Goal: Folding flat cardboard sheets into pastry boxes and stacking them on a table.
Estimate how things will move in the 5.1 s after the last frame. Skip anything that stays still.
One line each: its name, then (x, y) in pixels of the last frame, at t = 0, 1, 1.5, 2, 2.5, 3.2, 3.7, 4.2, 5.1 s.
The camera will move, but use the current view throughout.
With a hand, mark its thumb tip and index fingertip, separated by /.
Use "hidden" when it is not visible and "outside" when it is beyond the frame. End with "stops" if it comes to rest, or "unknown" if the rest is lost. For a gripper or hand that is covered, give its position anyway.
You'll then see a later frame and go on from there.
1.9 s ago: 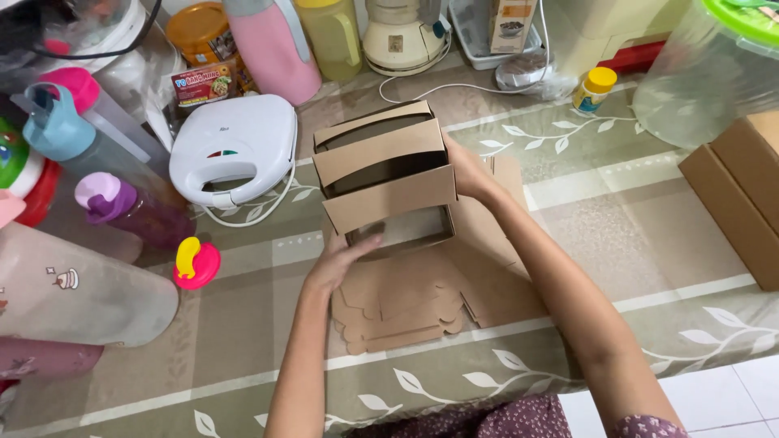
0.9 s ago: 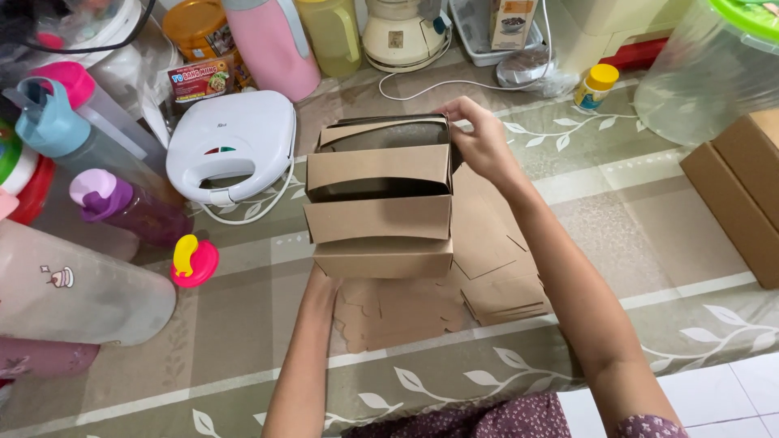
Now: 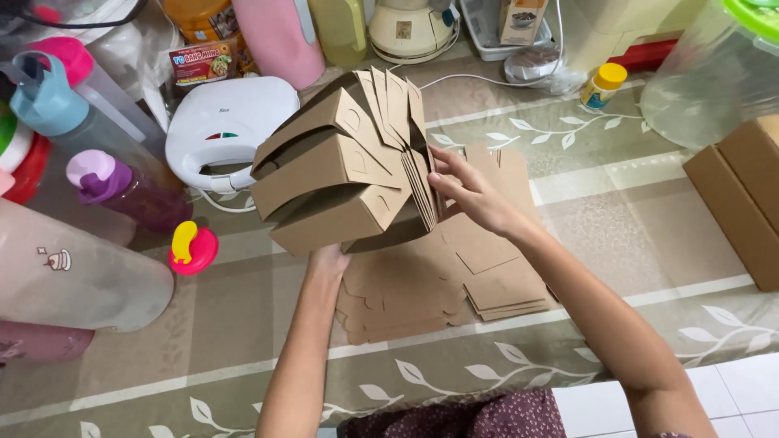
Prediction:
stack of folded cardboard pastry boxes: (353, 164) (361, 171) (401, 155) (395, 159) (324, 155) (360, 161) (367, 126) (365, 81) (388, 100)
flat die-cut cardboard sheet: (441, 249) (441, 249) (441, 249) (441, 249) (441, 249) (441, 249) (441, 249) (441, 249) (431, 234)
left hand: (338, 281)/(329, 256) (369, 211)/(358, 195) (407, 216)/(359, 167) (420, 224)/(354, 175) (358, 200)/(380, 189) (387, 231)/(392, 239) (365, 158)/(340, 160) (376, 117)/(340, 110) (362, 219)/(339, 192)
right hand: (433, 176)/(428, 148) (439, 190)/(429, 153) (464, 169)/(444, 163) (476, 172)/(454, 172) (402, 221)/(422, 150) (430, 195)/(449, 134) (441, 142)/(438, 118) (416, 96)/(411, 81) (498, 210)/(507, 188)

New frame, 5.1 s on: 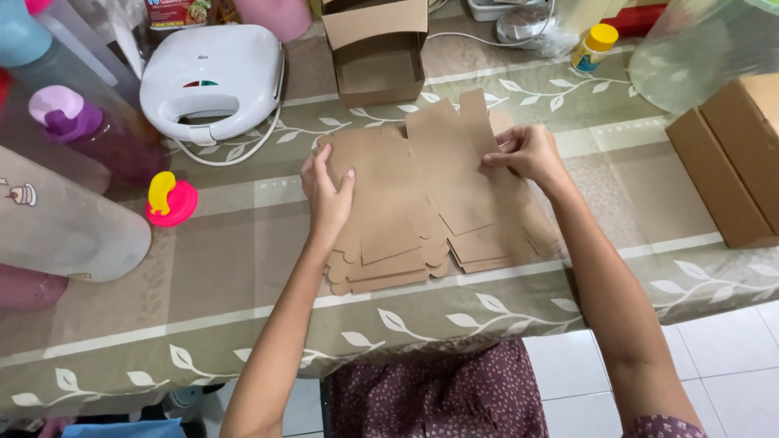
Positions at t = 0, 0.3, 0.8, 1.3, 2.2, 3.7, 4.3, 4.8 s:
stack of folded cardboard pastry boxes: (377, 49) (377, 49) (377, 49) (377, 49) (410, 11) (381, 45) (374, 40) (344, 48)
flat die-cut cardboard sheet: (420, 185) (425, 185) (428, 187) (425, 192) (426, 203) stops
left hand: (351, 172)/(329, 143) (406, 156)/(394, 115) (419, 138)/(405, 96) (404, 119)/(386, 75) (423, 101)/(398, 83) (390, 115)/(393, 113) (374, 108)/(383, 114) (425, 131)/(399, 84)
right hand: (486, 167)/(496, 147) (487, 163)/(492, 137) (487, 161)/(493, 138) (484, 162)/(491, 140) (487, 136)/(497, 111) (413, 131)/(419, 131) (406, 139)/(401, 126) (430, 119)/(425, 101)

